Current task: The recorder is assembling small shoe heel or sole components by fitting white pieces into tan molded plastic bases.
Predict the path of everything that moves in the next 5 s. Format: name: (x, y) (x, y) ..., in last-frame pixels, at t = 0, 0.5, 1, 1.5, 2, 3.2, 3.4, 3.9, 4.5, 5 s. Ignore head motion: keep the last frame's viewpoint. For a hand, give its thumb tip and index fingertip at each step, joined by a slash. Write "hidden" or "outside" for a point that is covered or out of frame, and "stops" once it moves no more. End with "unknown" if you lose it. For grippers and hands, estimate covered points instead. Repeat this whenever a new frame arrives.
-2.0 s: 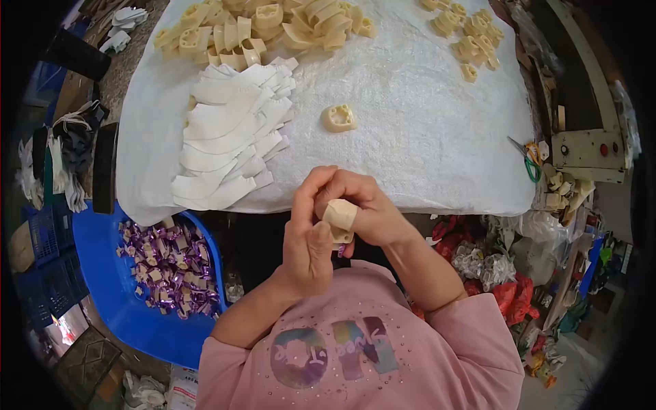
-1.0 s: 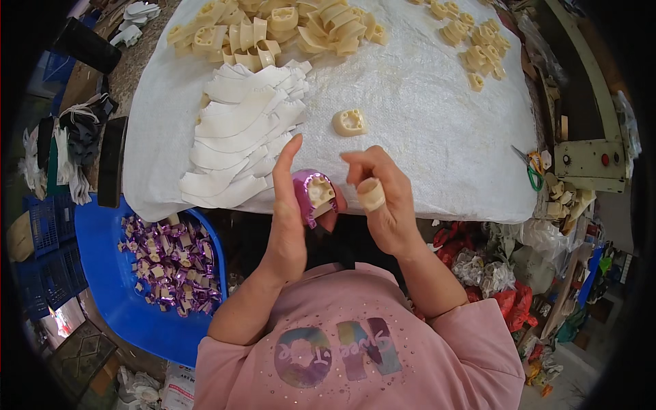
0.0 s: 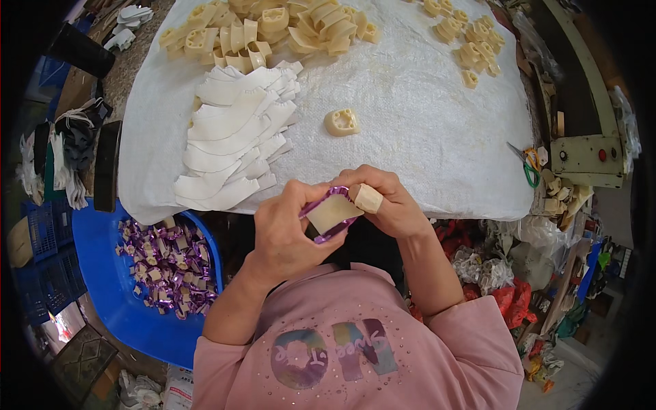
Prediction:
purple foil-covered heel: (330, 213) (327, 201) (308, 202) (279, 206) hidden hidden hidden hidden hidden hidden
tan plastic heel base: (341, 122) (341, 122) (341, 122) (341, 122) (341, 122) (341, 122) (341, 122) (355, 125) (392, 155) (338, 202)
curved white strip with purple foil face: hidden hidden hidden (221, 120) (235, 115) (205, 72) (261, 173) (284, 176) (289, 176) (295, 181)
left hand: (344, 221)/(326, 191) (345, 200)/(316, 187) (319, 204)/(314, 194) (286, 217)/(277, 212) (141, 265)/(125, 261) (287, 178)/(276, 131) (241, 173)/(277, 140) (267, 173)/(281, 155) (272, 175)/(295, 156) (274, 182)/(300, 160)
right hand: (350, 190)/(330, 191) (350, 177)/(322, 179) (335, 197)/(310, 174) (292, 207)/(291, 186) (291, 106)/(280, 90) (341, 65)/(338, 47) (341, 163)/(344, 152) (365, 140)/(355, 109) (398, 163)/(399, 139) (339, 205)/(350, 181)

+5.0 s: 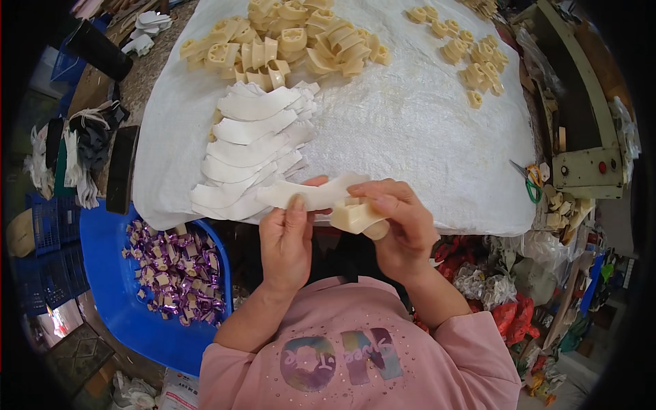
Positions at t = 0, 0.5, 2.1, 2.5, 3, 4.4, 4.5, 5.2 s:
tan plastic heel base: (353, 215) (332, 221) (346, 237) (337, 224) (338, 232) (341, 221) stops
curved white strip with purple foil face: (313, 195) (296, 210) hidden hidden (350, 212) (323, 215) (325, 214) (326, 226)
left hand: (292, 195)/(315, 176) (300, 215)/(326, 195) (339, 223)/(330, 221) (325, 227)/(321, 225) (329, 238)/(326, 236) (331, 218)/(326, 207) (332, 218)/(328, 207) (332, 235)/(337, 233)
right hand: (353, 218)/(364, 197) (339, 221)/(345, 209) (345, 236)/(339, 230) (344, 234)/(339, 221) (373, 212)/(357, 200) (347, 215)/(340, 194) (346, 214)/(340, 197) (354, 230)/(341, 192)

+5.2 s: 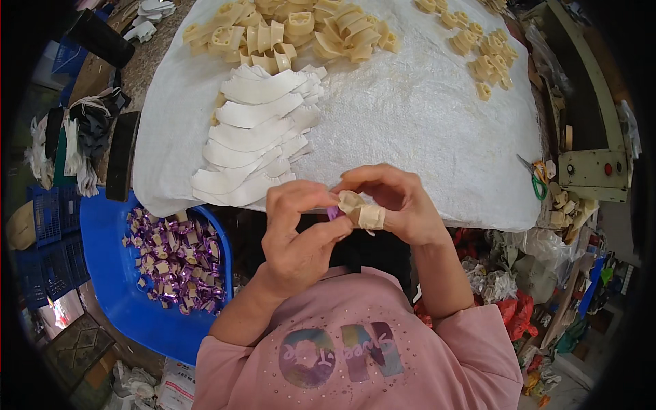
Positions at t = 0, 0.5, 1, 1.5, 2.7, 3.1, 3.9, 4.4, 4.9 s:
tan plastic heel base: (348, 207) (340, 212) (338, 217) (334, 203) (346, 218) (346, 208) (164, 244) hidden hidden
curved white strip with purple foil face: (334, 213) (330, 198) (331, 211) (327, 192) (352, 199) (351, 188) (163, 232) hidden hidden
curved white strip with purple foil face: hidden hidden hidden hidden (260, 112) (260, 112) (260, 112) (252, 120) (244, 127)
left hand: (339, 223)/(345, 221) (332, 208)/(339, 172) (335, 224)/(333, 174) (322, 199)/(322, 159) (354, 225)/(342, 194) (359, 212)/(336, 189) (172, 242)/(150, 237) (249, 184)/(235, 164) (254, 182)/(241, 160)
right hand: (362, 218)/(350, 178) (342, 223)/(343, 189) (338, 216)/(323, 204) (347, 208)/(328, 182) (366, 195)/(351, 199) (370, 188)/(344, 180) (298, 150)/(283, 129) (238, 134)/(228, 125) (274, 134)/(250, 129)

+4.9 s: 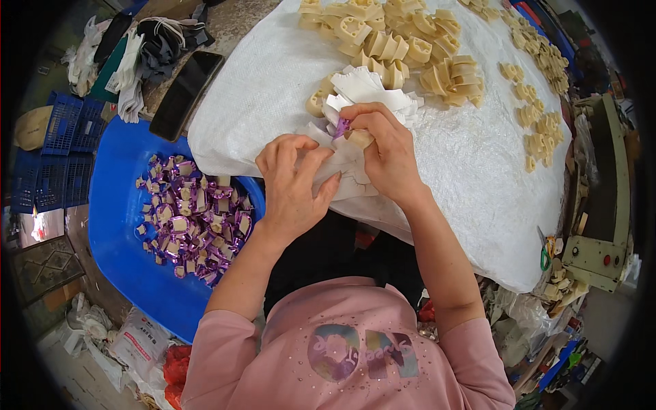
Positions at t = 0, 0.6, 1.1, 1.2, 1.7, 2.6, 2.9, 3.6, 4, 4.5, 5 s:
curved white strip with purple foil face: (341, 121) (342, 123) (395, 124) (452, 120) (426, 179) (389, 181) (387, 184) (380, 184) (372, 190) hidden hidden
bunch of tan plastic heel bases: (539, 146) (539, 146) (539, 146) (539, 146) (539, 146) (533, 141) (546, 145) (433, 170) (440, 185) stops
left hand: (328, 176)/(328, 150) (318, 150)/(318, 130) (312, 145)/(313, 127) (312, 143)/(313, 125) (381, 201)/(384, 170) (382, 187)/(395, 179) (380, 188)/(392, 180) (370, 188)/(380, 175) (370, 188)/(378, 177) (361, 183)/(366, 184) (367, 181)/(367, 174)
right hand: (366, 139)/(351, 126) (362, 145)/(345, 124) (403, 127)/(410, 120) (462, 116)/(469, 114) (434, 196)/(442, 185) (516, 140)/(544, 129) (531, 143)/(551, 136) (411, 218)/(433, 162) (520, 156)/(554, 149) (528, 136)/(545, 119) (555, 142)/(567, 139)

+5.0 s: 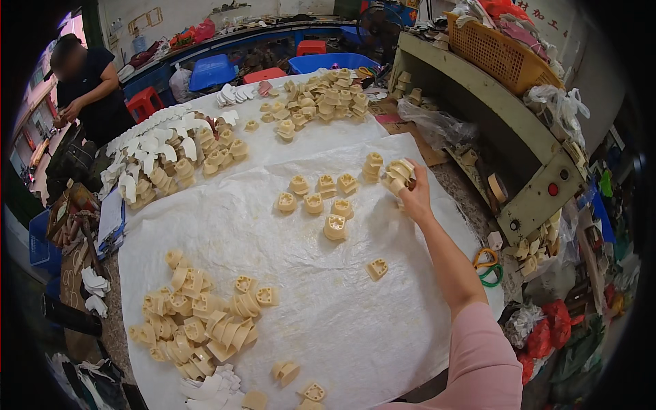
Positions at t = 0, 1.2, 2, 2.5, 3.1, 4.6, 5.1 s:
bunch of tan plastic heel bases: (398, 176) (299, 386) stops
stack of tan plastic heel bases: (372, 167) (364, 167) (328, 321) (309, 397) hidden hidden hidden
stack of tan plastic heel bases: (335, 228) (335, 228) (335, 228) (335, 228) (335, 228) (313, 339) hidden
tan plastic heel base: (377, 269) (377, 269) (377, 269) (377, 269) (377, 269) (377, 269) (358, 267)
tan plastic heel base: hidden hidden (350, 237) (350, 237) (371, 197) hidden hidden
left hand: (267, 407)/(269, 396) outside outside outside outside outside outside
right hand: (386, 189)/(395, 163) (361, 182)/(365, 148) (346, 327)/(330, 293) (348, 407)/(327, 407) (367, 195)/(354, 171) (349, 368)/(314, 347) (366, 268)/(351, 258)

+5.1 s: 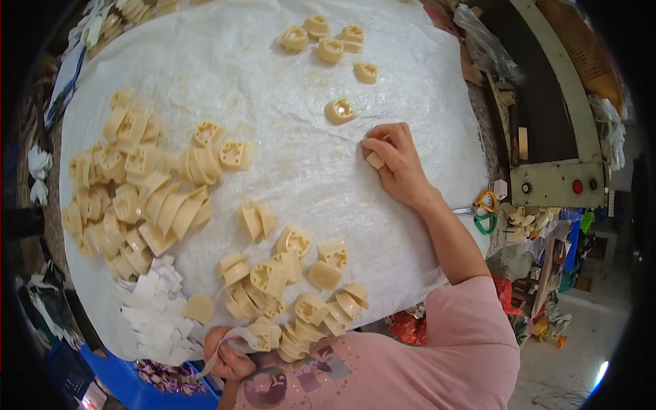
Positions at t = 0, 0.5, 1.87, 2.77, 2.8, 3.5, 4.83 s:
tan plastic heel base: (340, 111) (340, 111) (318, 110) hidden hidden hidden hidden
tan plastic heel base: (330, 50) (330, 50) (330, 50) (330, 50) (330, 50) (338, 22) hidden
left hand: (222, 345)/(226, 329) (212, 331)/(213, 316) (224, 344)/(223, 329) (226, 345)/(224, 329) (227, 344)/(225, 328) (229, 349)/(226, 333) (231, 349)/(227, 332)
right hand: (374, 157)/(363, 137) (379, 71)/(383, 58) (335, 111)/(327, 99) (312, 151)/(313, 75) (312, 105)/(324, 39) (332, 28)/(342, 15) (309, 103)/(305, 47)

